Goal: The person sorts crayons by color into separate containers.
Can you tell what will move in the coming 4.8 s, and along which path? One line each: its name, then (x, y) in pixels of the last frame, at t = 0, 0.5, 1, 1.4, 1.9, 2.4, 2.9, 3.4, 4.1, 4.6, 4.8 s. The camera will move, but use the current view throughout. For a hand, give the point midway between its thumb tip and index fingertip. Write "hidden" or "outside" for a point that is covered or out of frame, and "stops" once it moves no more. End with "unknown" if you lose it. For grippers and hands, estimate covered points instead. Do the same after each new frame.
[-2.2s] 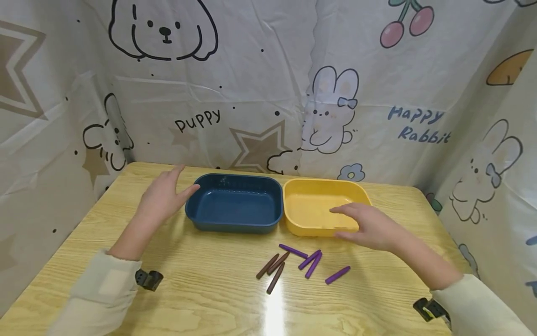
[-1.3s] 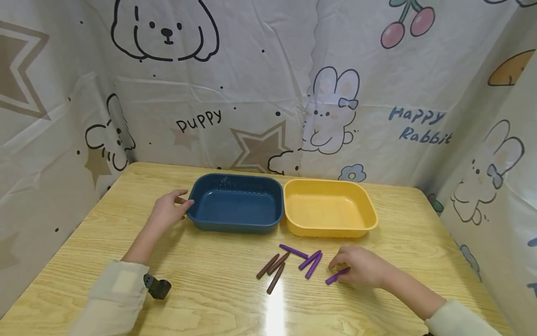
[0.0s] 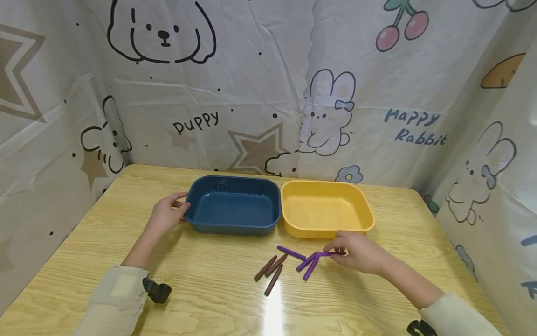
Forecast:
purple crayon: (328, 254) (313, 236) (299, 220) (288, 214) (276, 210) (264, 204) (254, 205) (254, 210) stops
right hand: (325, 253) (313, 236) (299, 221) (288, 215) (277, 211) (265, 206) (256, 205) (257, 204) (277, 212) (293, 227) (299, 236)

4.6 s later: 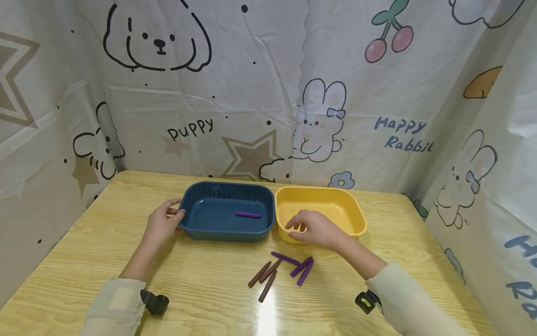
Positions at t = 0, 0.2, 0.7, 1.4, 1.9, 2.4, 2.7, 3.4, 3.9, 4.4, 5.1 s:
purple crayon: (306, 273) (306, 273) (306, 273) (306, 275) (307, 275) (305, 275) (305, 269) (299, 245) (289, 234) (277, 224) (259, 213)
right hand: (287, 231) (293, 240) (303, 265) (304, 270) (304, 271) (304, 273) (303, 270) (300, 247) (289, 235) (277, 226) (261, 214)

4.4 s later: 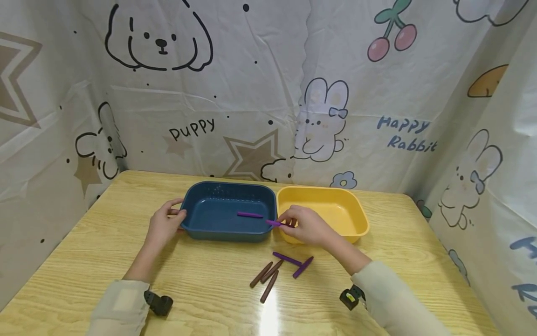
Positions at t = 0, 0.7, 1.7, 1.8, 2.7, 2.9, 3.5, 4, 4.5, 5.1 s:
purple crayon: (279, 224) (261, 213) (247, 213) (246, 213) (246, 225) stops
right hand: (279, 226) (262, 214) (248, 215) (248, 215) (253, 212) (256, 213) (272, 223) (283, 237) (289, 253) (300, 261)

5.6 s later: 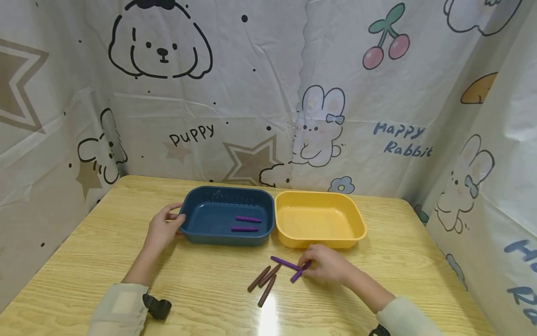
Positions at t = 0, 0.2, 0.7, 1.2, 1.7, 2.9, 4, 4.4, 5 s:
purple crayon: (300, 272) (300, 272) (299, 273) (298, 274) (300, 270) (293, 248) (278, 225) (270, 220) (260, 217)
right hand: (300, 268) (300, 269) (301, 272) (300, 272) (301, 268) (296, 249) (280, 228) (272, 222) (263, 218)

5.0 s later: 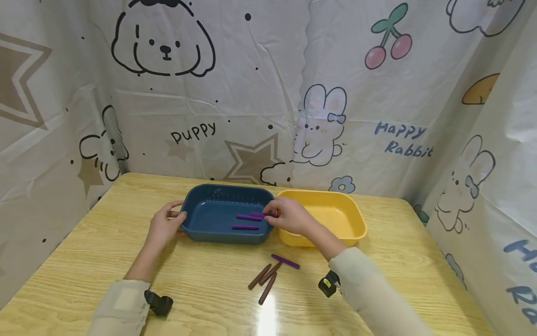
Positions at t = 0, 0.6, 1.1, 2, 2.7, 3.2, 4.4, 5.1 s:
purple crayon: (262, 215) (251, 213) (247, 214) (245, 220) stops
right hand: (265, 216) (255, 215) (249, 214) (247, 213) (258, 215) (266, 220) (286, 253) (286, 261)

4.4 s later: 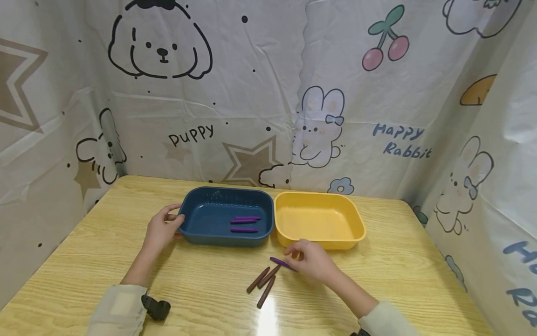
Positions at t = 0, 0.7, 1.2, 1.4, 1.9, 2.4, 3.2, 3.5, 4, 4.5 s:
purple crayon: (282, 263) (283, 263) (283, 262) (283, 259) (284, 257) (284, 248) (280, 235) (275, 228) (266, 222) (258, 218)
right hand: (284, 256) (284, 263) (285, 262) (286, 260) (287, 257) (288, 249) (280, 236) (276, 230) (267, 224) (262, 220)

